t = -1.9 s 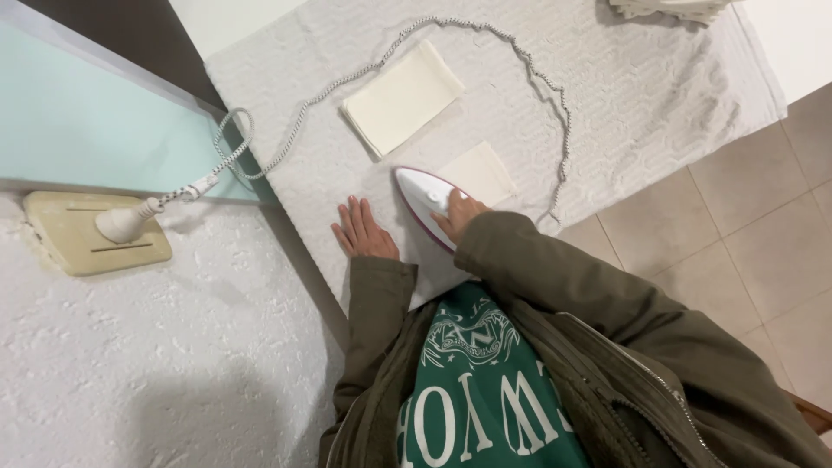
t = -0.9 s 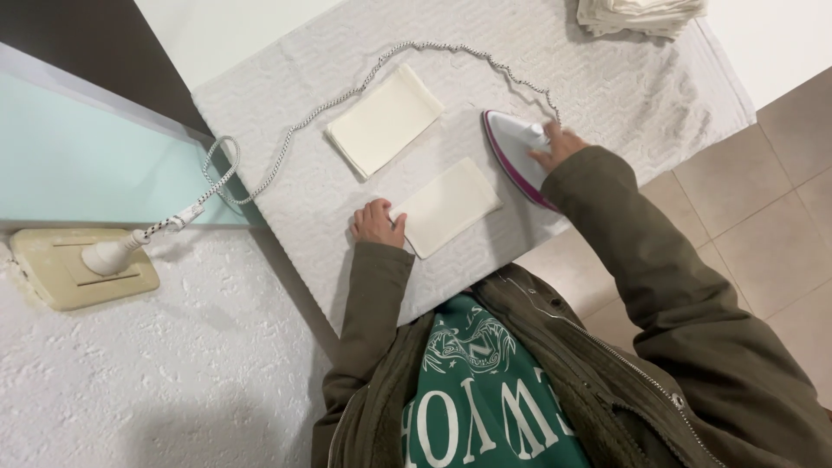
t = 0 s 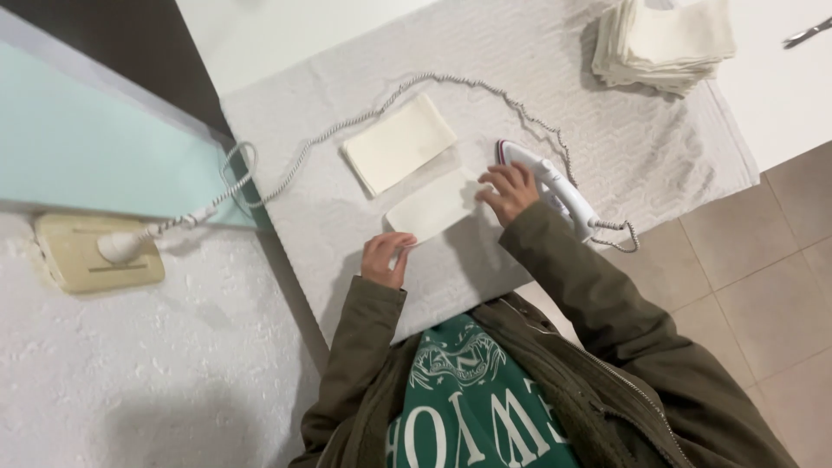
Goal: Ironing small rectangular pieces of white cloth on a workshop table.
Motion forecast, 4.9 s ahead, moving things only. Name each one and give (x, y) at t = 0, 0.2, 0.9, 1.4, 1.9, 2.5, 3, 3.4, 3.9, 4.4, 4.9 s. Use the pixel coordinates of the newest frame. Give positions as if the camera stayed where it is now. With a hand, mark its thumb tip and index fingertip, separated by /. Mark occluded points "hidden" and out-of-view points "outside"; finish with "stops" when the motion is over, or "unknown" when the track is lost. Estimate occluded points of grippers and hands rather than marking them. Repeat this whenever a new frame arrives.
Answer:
white and purple iron: (546, 186) (546, 186) (482, 217) (476, 213) (466, 208) (451, 220) (439, 228) (430, 236) stops
left hand: (407, 247)/(410, 238) (421, 269)/(424, 256) (402, 223)/(395, 232) (402, 222)/(393, 230) (402, 222)/(395, 231) (401, 224)/(396, 230) (400, 226)/(393, 229) (388, 247)/(387, 243) (388, 246)/(387, 254) (391, 252)/(388, 265) (392, 255)/(391, 266)
right hand: (491, 193)/(481, 196) (510, 202)/(501, 201) (478, 211)/(497, 209) (472, 207)/(491, 204) (463, 208)/(483, 204) (447, 221)/(469, 215) (434, 234)/(459, 226) (426, 238)/(450, 230) (422, 243)/(447, 233) stops

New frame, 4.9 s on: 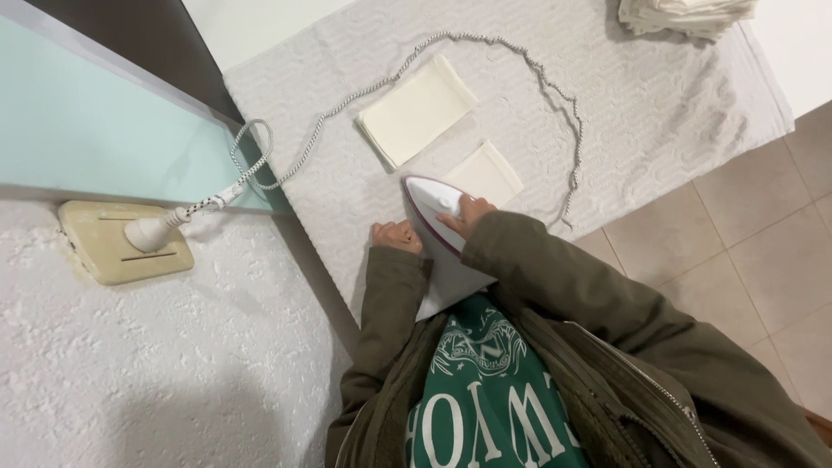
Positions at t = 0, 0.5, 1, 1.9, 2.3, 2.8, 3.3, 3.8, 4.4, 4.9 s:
white and purple iron: (442, 213) (452, 222) (441, 212) (446, 207) (457, 204) (466, 194) (479, 181) (491, 179) (524, 170) (552, 132)
rectangular white cloth piece: (480, 178) (480, 178) (480, 178) (480, 178) (480, 178) (480, 178) (480, 178) (480, 178) (480, 178) (473, 195)
left hand: (407, 230)/(406, 242) (407, 230)/(405, 243) (409, 227)/(408, 240) (411, 228)/(409, 239) (407, 229)/(405, 240) (438, 218)/(421, 185) (440, 216)/(421, 184) (441, 217)/(423, 186) (440, 215)/(421, 184) (417, 205)/(403, 202)
right hand: (438, 220)/(464, 210) (449, 229)/(472, 217) (442, 222)/(468, 212) (446, 216)/(472, 209) (454, 207)/(480, 203) (463, 199)/(489, 195) (475, 186)/(500, 186) (482, 175)/(509, 176) (517, 159)/(542, 166) (534, 127)/(565, 96)

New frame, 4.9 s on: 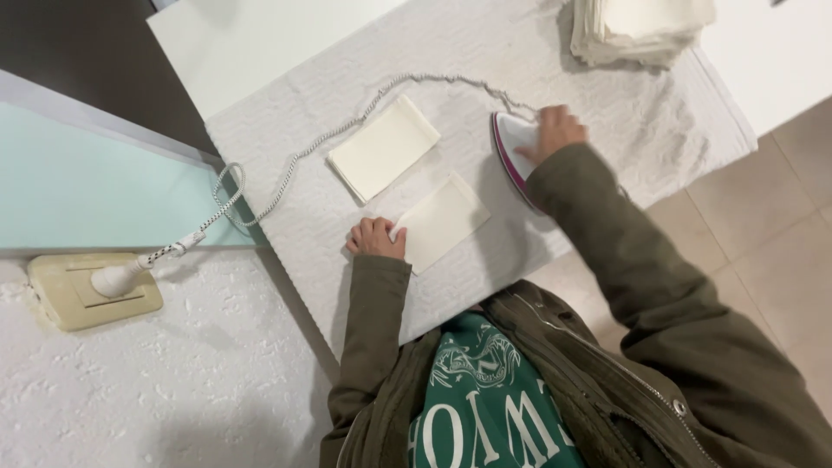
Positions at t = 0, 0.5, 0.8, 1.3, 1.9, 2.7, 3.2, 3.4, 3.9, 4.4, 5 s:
white and purple iron: (526, 159) (560, 172) (560, 172) (560, 172) (560, 172) (560, 172) (560, 172) (560, 172) (560, 172) (537, 199) (501, 212)
rectangular white cloth piece: (439, 222) (414, 214) (401, 147) (418, 151) stops
rectangular white cloth piece: (657, 13) (657, 13) (657, 13) (657, 13) (697, 38) (531, 201) (472, 222) (463, 223) (473, 230) (474, 224) (460, 234)
left hand: (405, 233)/(391, 231) (376, 223)/(369, 225) (361, 170)/(355, 168) (345, 189)/(335, 183) (405, 194)/(395, 183) (487, 198)/(490, 184) (427, 231)/(432, 216) (427, 233)/(430, 220) (424, 229)/(421, 234) stops
right hand: (512, 153)/(539, 124) (453, 186)/(447, 172) (429, 119)/(433, 105) (586, 35)/(589, 28) (641, 57)/(646, 53) (525, 252)/(528, 223) (507, 196)/(497, 181) (490, 194)/(498, 174) (530, 168)/(530, 154) (542, 201)/(557, 195) (502, 209)/(520, 207)

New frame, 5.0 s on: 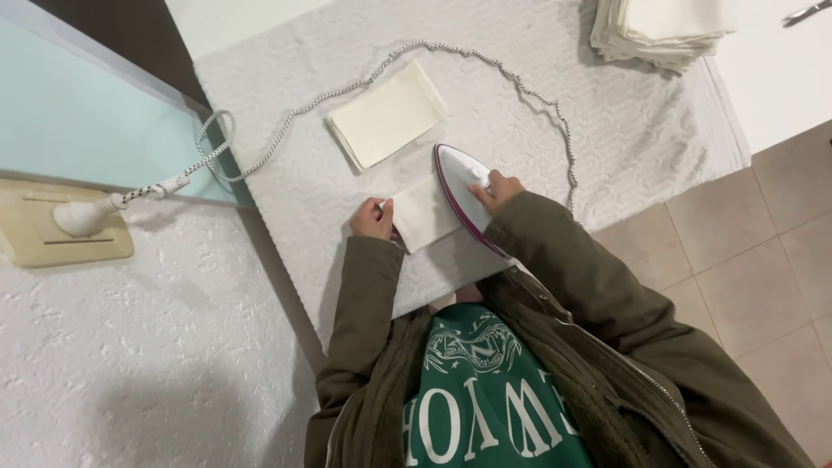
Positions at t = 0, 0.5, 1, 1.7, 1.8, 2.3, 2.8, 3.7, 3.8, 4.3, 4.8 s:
white and purple iron: (472, 192) (453, 198) (441, 212) (420, 213) (421, 214) (412, 213) (420, 221) (424, 223) (416, 214) (423, 221) (432, 232)
rectangular white cloth piece: (429, 211) (412, 217) (437, 193) stops
left hand: (391, 202)/(389, 206) (391, 202)/(391, 208) (388, 202)/(379, 206) (384, 218)/(380, 215) (382, 226)/(382, 219) stops
right hand: (473, 190)/(492, 191) (454, 196)/(473, 193) (443, 205)/(461, 199) (422, 210)/(445, 205) (424, 215)/(446, 209) (420, 213)/(442, 211) (421, 215)/(445, 209) (430, 218)/(452, 212) (423, 214)/(447, 211) (432, 218)/(454, 213) (439, 229)/(461, 223)

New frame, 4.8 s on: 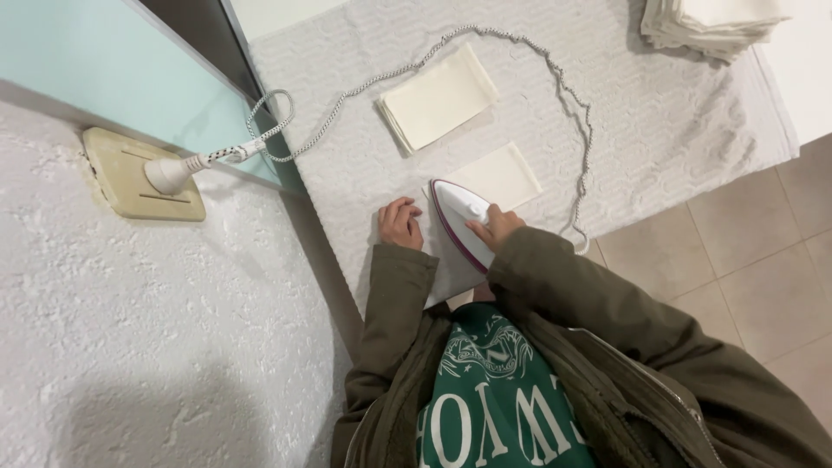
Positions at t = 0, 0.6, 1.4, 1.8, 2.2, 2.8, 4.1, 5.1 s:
white and purple iron: (467, 224) (457, 201) (469, 195) (481, 196) (488, 197) (497, 191) (524, 181) (447, 198)
left hand: (409, 219)/(416, 212) (409, 219)/(418, 213) (446, 211)/(429, 181) (446, 216)/(431, 185) (447, 213)/(430, 182) (459, 205)/(448, 173) (458, 205)/(448, 172) (386, 227)/(367, 205)
right hand: (468, 222)/(488, 217) (459, 202)/(481, 204) (470, 194)/(493, 196) (481, 196)/(504, 199) (484, 190)/(506, 194) (494, 187)/(516, 191) (525, 167)/(544, 176) (447, 198)/(468, 195)

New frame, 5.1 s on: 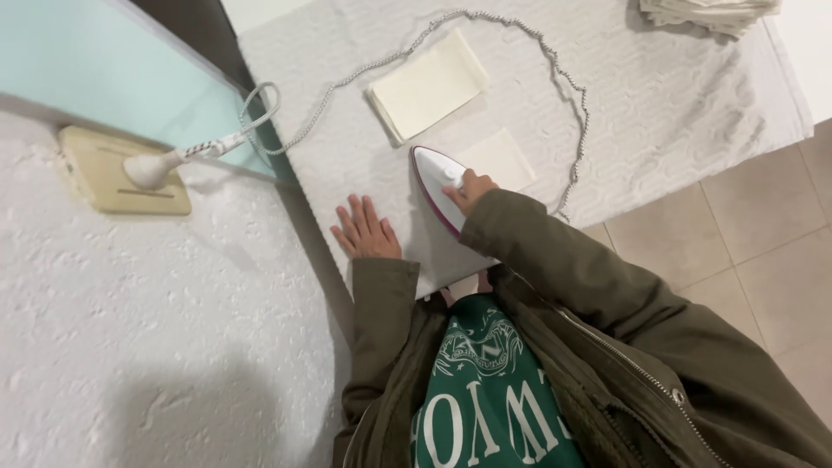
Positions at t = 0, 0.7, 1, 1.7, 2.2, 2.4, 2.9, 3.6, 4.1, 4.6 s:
white and purple iron: (445, 189) (435, 199) (441, 207) (445, 209) (446, 193) (447, 184) (480, 177) (549, 137) (576, 125) (576, 125)
rectangular white cloth piece: (495, 162) (495, 162) (495, 162) (495, 162) (495, 162) (495, 162) (495, 162) (495, 162) (530, 162) (496, 168)
left hand: (384, 220)/(364, 198) (394, 223)/(373, 200) (396, 224)/(374, 200) (395, 222)/(374, 199) (393, 222)/(371, 198) (401, 217)/(374, 195) (434, 207)/(420, 177) (433, 187)/(411, 166) (434, 179)/(428, 173) (433, 215)/(445, 210)
right hand: (444, 188)/(466, 185) (429, 190)/(453, 185) (437, 200)/(461, 193) (441, 202)/(465, 197) (444, 189)/(469, 190) (445, 184)/(472, 183) (477, 173)/(499, 174) (549, 123)/(574, 119) (482, 151)/(469, 138) (529, 164)/(517, 161)

